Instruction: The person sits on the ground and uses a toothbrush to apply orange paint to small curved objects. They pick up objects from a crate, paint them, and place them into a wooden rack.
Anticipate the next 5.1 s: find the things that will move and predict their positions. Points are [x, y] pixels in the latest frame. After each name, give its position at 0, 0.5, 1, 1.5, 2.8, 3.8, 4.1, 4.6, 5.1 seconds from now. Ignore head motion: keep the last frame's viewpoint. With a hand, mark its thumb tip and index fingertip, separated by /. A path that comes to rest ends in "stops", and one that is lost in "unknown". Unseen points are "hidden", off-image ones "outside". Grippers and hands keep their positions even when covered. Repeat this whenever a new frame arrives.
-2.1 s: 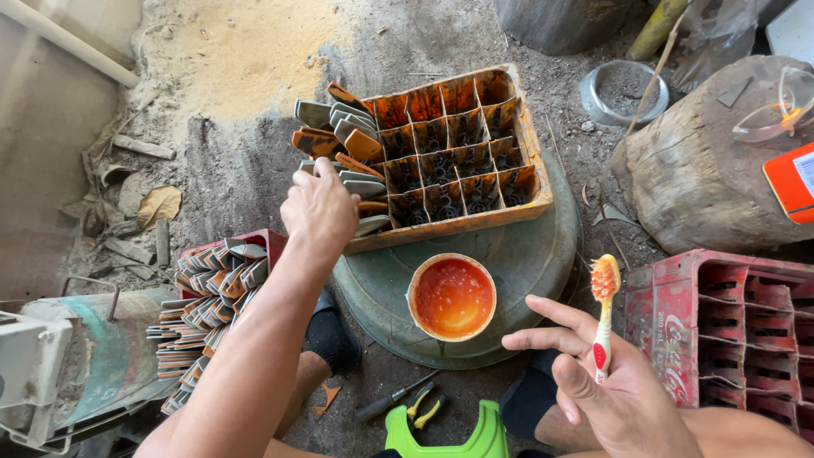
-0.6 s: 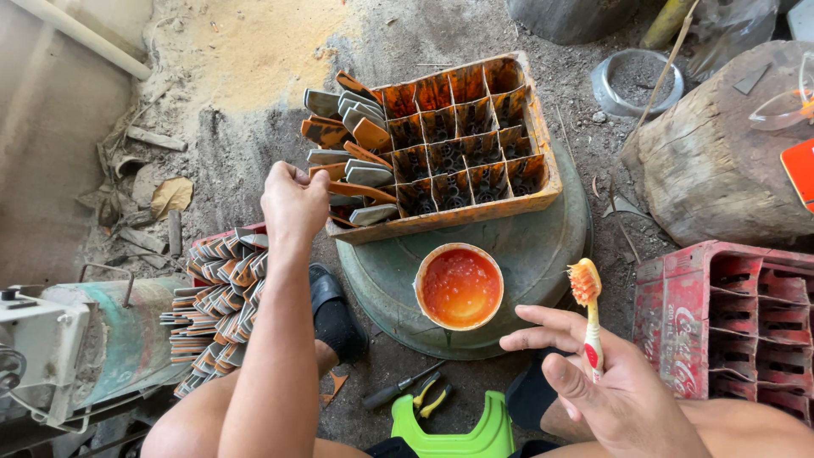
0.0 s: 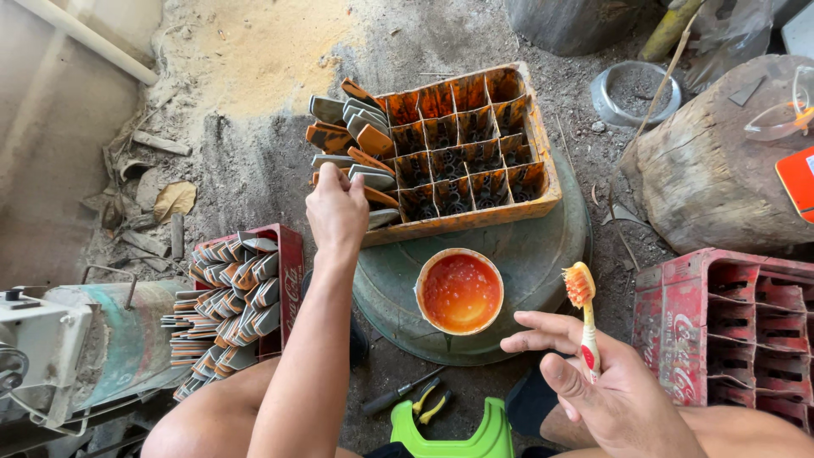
red and white toothbrush: [588, 323] [589, 329] [598, 333] [540, 289] [512, 242] [512, 261] [498, 273] [408, 296] [430, 298]
left hand: [359, 173]/[342, 185] [375, 179]/[353, 183] [365, 267]/[351, 281] [328, 402]/[317, 366] [261, 317]/[237, 329] [268, 321]/[244, 325] [265, 320]/[259, 322] [273, 323]/[270, 328] [266, 321]/[261, 325]
right hand: [549, 358]/[526, 319] [555, 365]/[528, 326] [558, 369]/[534, 329] [518, 330]/[514, 296] [503, 274]/[497, 262] [513, 290]/[509, 276] [495, 299]/[494, 286] [412, 323]/[418, 306] [432, 328]/[441, 309]

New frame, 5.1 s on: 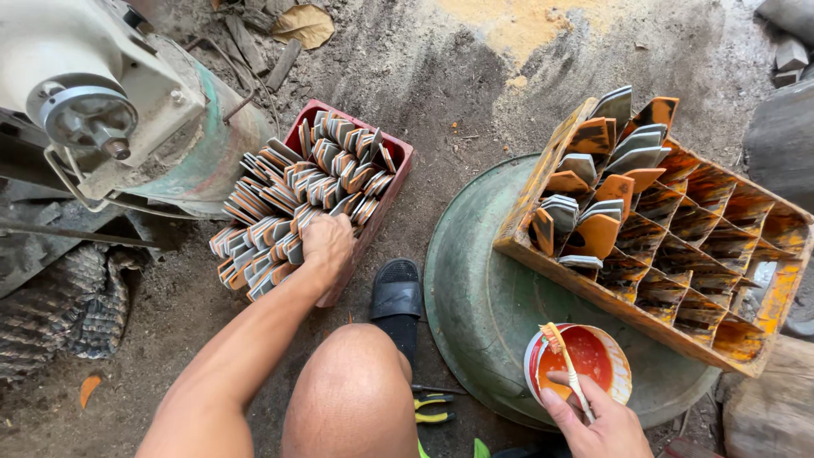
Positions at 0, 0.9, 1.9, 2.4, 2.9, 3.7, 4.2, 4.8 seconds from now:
red and white toothbrush: [568, 369] [572, 380] [584, 357] [704, 400] [610, 408] [622, 429] stops
stack of curved gray and orange pieces: [341, 229] [344, 244] [479, 338] [523, 379] [544, 434] [558, 435] [524, 378] [523, 400]
left hand: [341, 227]/[333, 226] [352, 264]/[322, 261] [439, 299]/[456, 293] [479, 331]/[511, 328] [502, 377]/[540, 385] [556, 388]/[602, 412] [509, 396]/[530, 376] [542, 444]/[536, 423]
right hand: [545, 393]/[555, 377] [549, 404]/[558, 387] [527, 401]/[552, 324] [697, 428]/[694, 417] [615, 430]/[617, 405] outside/[563, 450] [498, 454]/[552, 396] [530, 413]/[585, 342]

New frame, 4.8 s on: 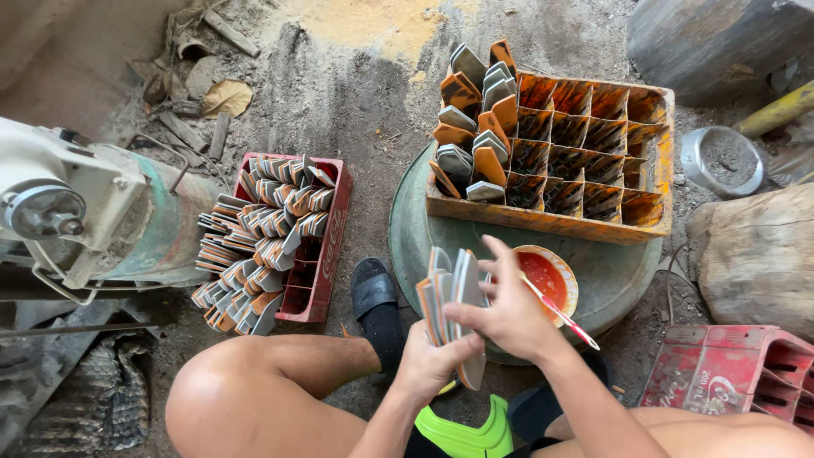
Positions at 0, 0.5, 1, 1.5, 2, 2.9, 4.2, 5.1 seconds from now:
stack of curved gray and orange pieces: [453, 312] [454, 325] [460, 324] [456, 326] [463, 302] [458, 260] [467, 255] [479, 237]
left hand: [478, 339]/[477, 329] [475, 364]/[475, 345] [476, 366]/[481, 351] [477, 375]/[480, 346] [470, 337]/[436, 313] [456, 277]/[432, 270] [454, 256]/[453, 241] [489, 250]/[466, 233]
right hand: [452, 316]/[489, 247] [441, 288]/[439, 258] [464, 250]/[450, 265] [446, 275]/[446, 266] [462, 259]/[476, 251] [548, 258]/[540, 241] [571, 287]/[577, 272] [572, 288]/[577, 271]

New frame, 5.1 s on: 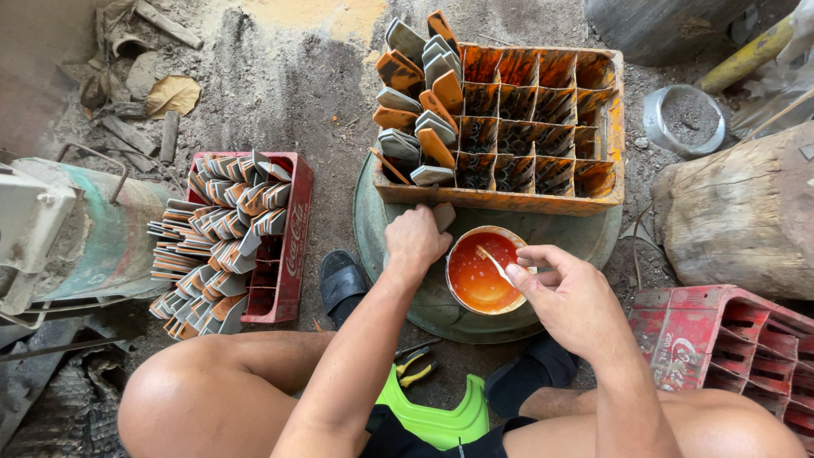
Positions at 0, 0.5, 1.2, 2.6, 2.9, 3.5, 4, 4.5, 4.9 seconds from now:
red and white toothbrush: [511, 280] [513, 282] [506, 266] [505, 281] [493, 261] [508, 277] [520, 291] stops
stack of curved gray and orange pieces: [436, 224] [436, 221] [413, 244] stops
stack of curved gray and orange pieces: hidden hidden hidden [251, 240] [257, 238] [208, 233] [314, 360] [400, 297] [404, 294]
left hand: [444, 237]/[421, 222] [443, 241]/[423, 224] [229, 230]/[205, 230] [258, 258]/[238, 264] [265, 254]/[247, 262] [206, 255]/[194, 262] [252, 381]/[261, 337] [232, 212]/[214, 216] [243, 230]/[231, 227]
right hand: [512, 272]/[520, 253] [513, 273]/[522, 254] [475, 274]/[481, 281] [420, 270]/[422, 260] [405, 277]/[412, 269] [410, 276]/[414, 263] [355, 407]/[338, 384] [403, 352]/[406, 329] [403, 347]/[407, 320]

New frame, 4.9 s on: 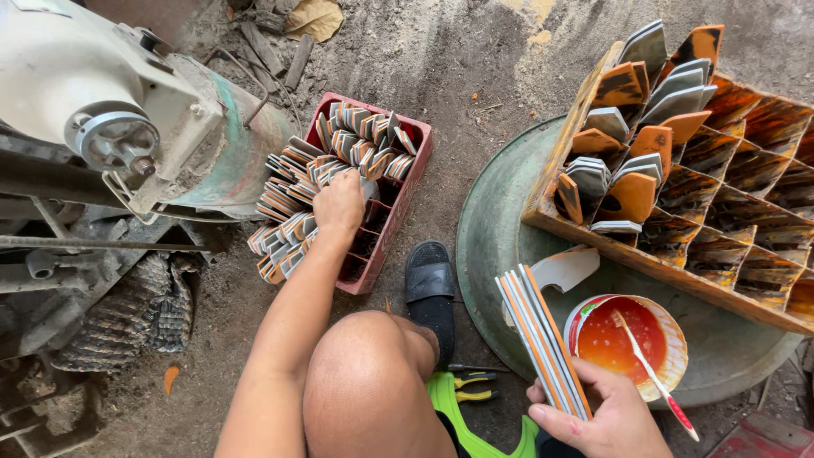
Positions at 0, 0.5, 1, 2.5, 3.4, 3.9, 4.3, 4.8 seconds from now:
stack of curved gray and orange pieces: [547, 346] [543, 358] [555, 455] [510, 386] [525, 426] [510, 432] [525, 437] [523, 434]
flat curved gray piece: [365, 190] [353, 200] [490, 409] hidden hidden hidden hidden hidden
left hand: [364, 190]/[353, 182] [339, 212]/[332, 211] [397, 329]/[453, 321] [533, 408]/[550, 392] outside/[547, 451] outside/[545, 445] outside outside
right hand: [535, 411]/[539, 375] [540, 432]/[546, 396] outside/[564, 445] outside/[627, 435] [539, 332]/[514, 328] [508, 354]/[507, 338] [516, 365]/[514, 333] [539, 349]/[529, 345]

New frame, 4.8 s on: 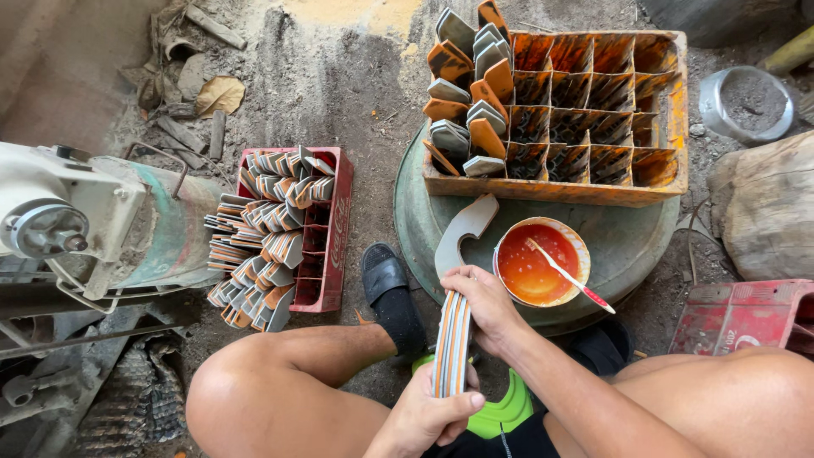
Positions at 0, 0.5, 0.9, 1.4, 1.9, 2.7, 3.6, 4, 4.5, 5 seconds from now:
stack of curved gray and orange pieces: [452, 346] [448, 314] [442, 318] [433, 330] [455, 332] [481, 334] [456, 252] [459, 236] [471, 233] [466, 234]
left hand: [479, 398]/[474, 388] [429, 324]/[439, 320] [441, 329]/[466, 328] [433, 343]/[453, 330] [490, 391]/[476, 376] [491, 405]/[501, 360] [446, 273]/[439, 268] [446, 255]/[436, 257] [457, 252]/[439, 243] [451, 247]/[446, 247]
right hand: [444, 276]/[442, 278] [466, 267]/[457, 256] [456, 333]/[451, 245] [457, 401]/[421, 318] [467, 309]/[464, 265] [477, 272]/[463, 261] [484, 226]/[482, 214] [480, 213]/[493, 204] [485, 224]/[515, 200] [442, 295]/[474, 238]

